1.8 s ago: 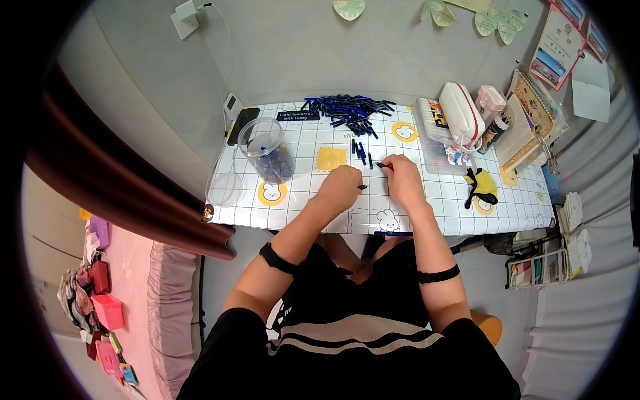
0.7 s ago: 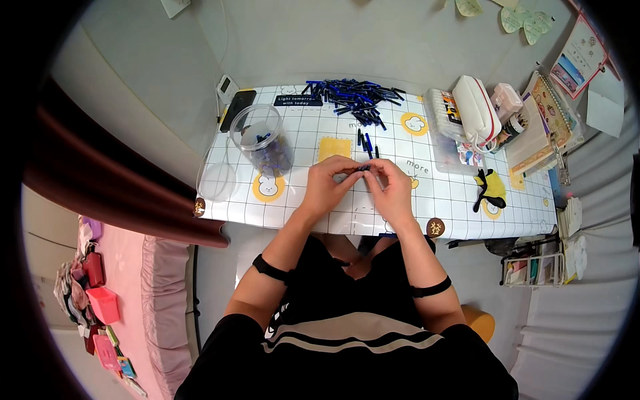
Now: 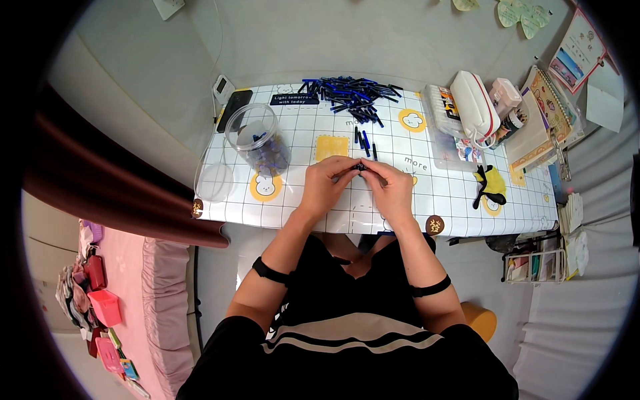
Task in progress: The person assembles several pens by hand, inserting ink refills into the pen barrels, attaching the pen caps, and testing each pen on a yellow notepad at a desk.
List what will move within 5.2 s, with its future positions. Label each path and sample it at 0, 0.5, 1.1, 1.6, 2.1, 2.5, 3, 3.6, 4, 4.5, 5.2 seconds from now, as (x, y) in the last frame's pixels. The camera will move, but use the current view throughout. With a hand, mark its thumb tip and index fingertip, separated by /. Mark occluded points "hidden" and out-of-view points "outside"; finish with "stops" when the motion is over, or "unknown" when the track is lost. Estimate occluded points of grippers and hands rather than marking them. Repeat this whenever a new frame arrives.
small bunch of dark ink cartridges: (359, 167) (360, 170) (362, 168) (359, 161) (322, 124) (291, 107) hidden hidden hidden hidden hidden
left hand: (373, 170)/(376, 157) (376, 172)/(378, 161) (378, 168)/(377, 158) (379, 163)/(376, 152) (335, 122)/(332, 108) (300, 107)/(299, 95) (302, 122)/(300, 109) (316, 113)/(312, 89) (371, 123)/(375, 105) (389, 152)/(386, 125) (366, 159)/(361, 134)
right hand: (383, 169)/(382, 158) (383, 171)/(385, 162) (382, 168)/(386, 158) (384, 163)/(385, 153) (345, 125)/(349, 111) (315, 104)/(310, 90) (318, 119)/(316, 107) (331, 105)/(332, 90) (396, 107)/(402, 91) (387, 114)/(393, 103) (367, 128)/(368, 107)

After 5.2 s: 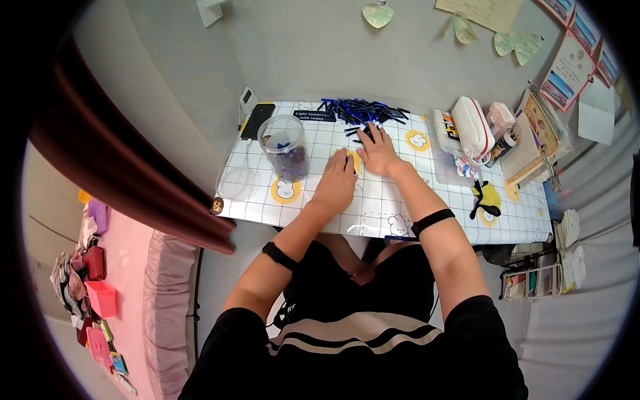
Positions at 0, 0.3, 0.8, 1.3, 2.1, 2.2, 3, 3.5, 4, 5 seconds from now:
loose pile of dark ink cartridges: (367, 134) (370, 156) (374, 166) (373, 167) (385, 165) stops
left hand: (372, 177)/(369, 154) (374, 179)/(375, 152) (379, 195)/(381, 162) (375, 200)/(375, 172) (370, 190)/(366, 179) (369, 190)/(365, 178) (357, 186)/(362, 175) (352, 188)/(356, 179) (362, 189)/(359, 184) (380, 195)/(382, 185)
right hand: (375, 148)/(377, 129) (384, 175)/(377, 151) (395, 191)/(389, 171) (389, 200)/(391, 180) (384, 202)/(383, 190) (384, 202)/(383, 190) (386, 196)/(385, 188) (388, 193)/(389, 188) (388, 193)/(384, 188) (387, 196)/(390, 188)

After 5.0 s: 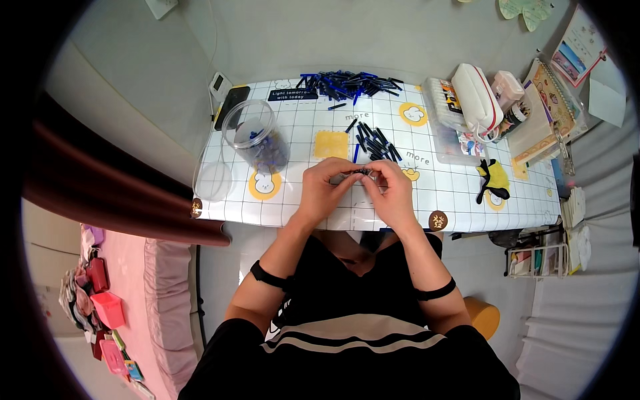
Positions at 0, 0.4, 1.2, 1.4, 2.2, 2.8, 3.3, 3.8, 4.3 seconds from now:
small bunch of dark ink cartridges: (363, 172) (363, 172) (362, 172) (360, 173) (361, 175) (362, 170) (329, 172) (282, 113) (289, 118)
left hand: (375, 173)/(376, 163) (377, 176)/(377, 164) (376, 176)/(376, 163) (374, 176)/(376, 163) (375, 178)/(375, 164) (379, 173)/(380, 163) (349, 172)/(343, 161) (293, 110)/(289, 99) (299, 118)/(298, 106)
right hand: (384, 174)/(386, 165) (385, 175)/(388, 165) (386, 174)/(383, 157) (386, 174)/(382, 158) (385, 177)/(384, 166) (385, 172)/(389, 164) (357, 169)/(356, 157) (309, 110)/(307, 99) (314, 115)/(310, 100)

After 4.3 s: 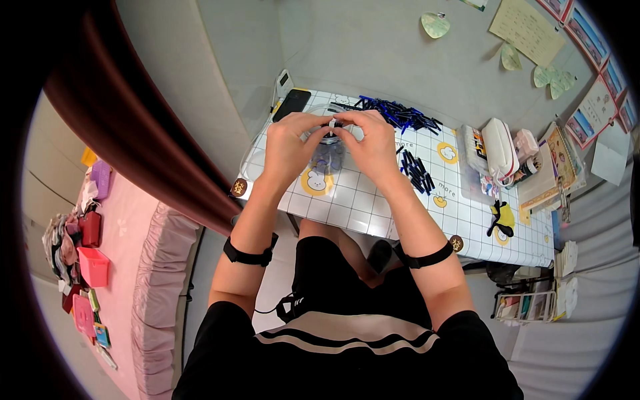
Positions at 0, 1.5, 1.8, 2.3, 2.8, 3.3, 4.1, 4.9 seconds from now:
small bunch of dark ink cartridges: hidden hidden hidden (407, 186) (391, 183) (391, 186) (392, 183) (389, 177)
left hand: (344, 126)/(346, 115) (393, 185)/(394, 170) (390, 181)/(391, 171) (380, 176)/(381, 172) (387, 182)/(392, 178) (400, 193)/(406, 182) (405, 199)/(405, 191) (385, 186)/(393, 183)
right hand: (356, 128)/(357, 113) (423, 189)/(434, 181) (421, 193)/(428, 185) (421, 190)/(425, 184) (411, 192)/(415, 184) (418, 188)/(419, 178) (419, 187)/(421, 183) (412, 188)/(413, 184)

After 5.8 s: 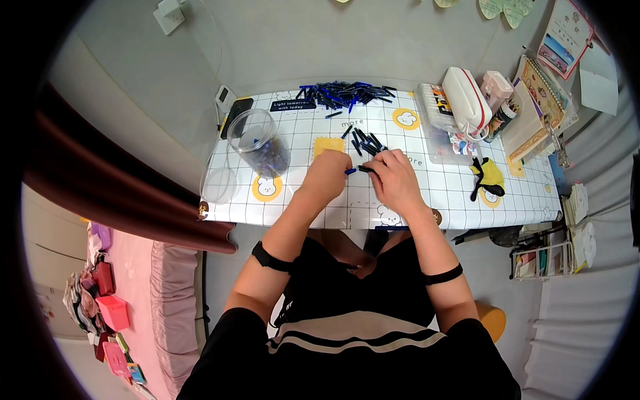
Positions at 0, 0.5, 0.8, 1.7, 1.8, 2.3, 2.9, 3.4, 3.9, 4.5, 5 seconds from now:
small bunch of dark ink cartridges: (366, 169) (367, 173) (368, 175) (359, 155) (359, 155) (362, 164) (360, 170) (356, 175) (348, 178) (330, 179) (315, 195)
left hand: (363, 173)/(367, 167) (358, 169)/(362, 162) (363, 166)/(365, 157) (376, 157)/(374, 147) (376, 157)/(374, 147) (377, 168)/(379, 158) (375, 172)/(376, 163) (374, 176)/(374, 166) (376, 177)/(375, 167) (354, 179)/(351, 168) (338, 193)/(336, 184)
right hand: (392, 172)/(387, 164) (393, 171)/(388, 166) (395, 172)/(389, 167) (383, 157)/(386, 148) (383, 157)/(386, 147) (383, 165)/(384, 154) (383, 172)/(382, 161) (385, 171)/(381, 162) (397, 177)/(396, 165) (382, 192)/(379, 184) (374, 188)/(370, 183)

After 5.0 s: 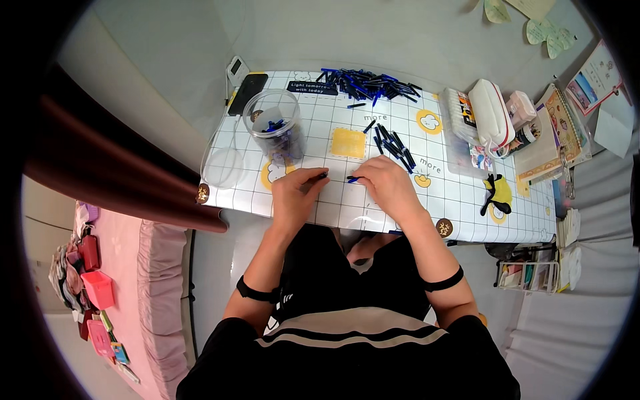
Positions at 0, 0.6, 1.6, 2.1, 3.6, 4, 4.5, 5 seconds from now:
small bunch of dark ink cartridges: (318, 177) (358, 167) (358, 167) (358, 167) hidden hidden hidden hidden
left hand: (342, 178)/(341, 168) (373, 171)/(370, 162) (372, 171)/(373, 159) (374, 172)/(374, 161) (367, 126)/(370, 106) (389, 162)/(397, 144) (378, 168)/(388, 152) (380, 166)/(390, 151)
right hand: (378, 177)/(375, 171) (384, 171)/(384, 161) (382, 175)/(384, 162) (381, 174)/(384, 163) (392, 118)/(391, 101) (416, 157)/(423, 145) (413, 162)/(417, 154) (416, 166)/(419, 158)

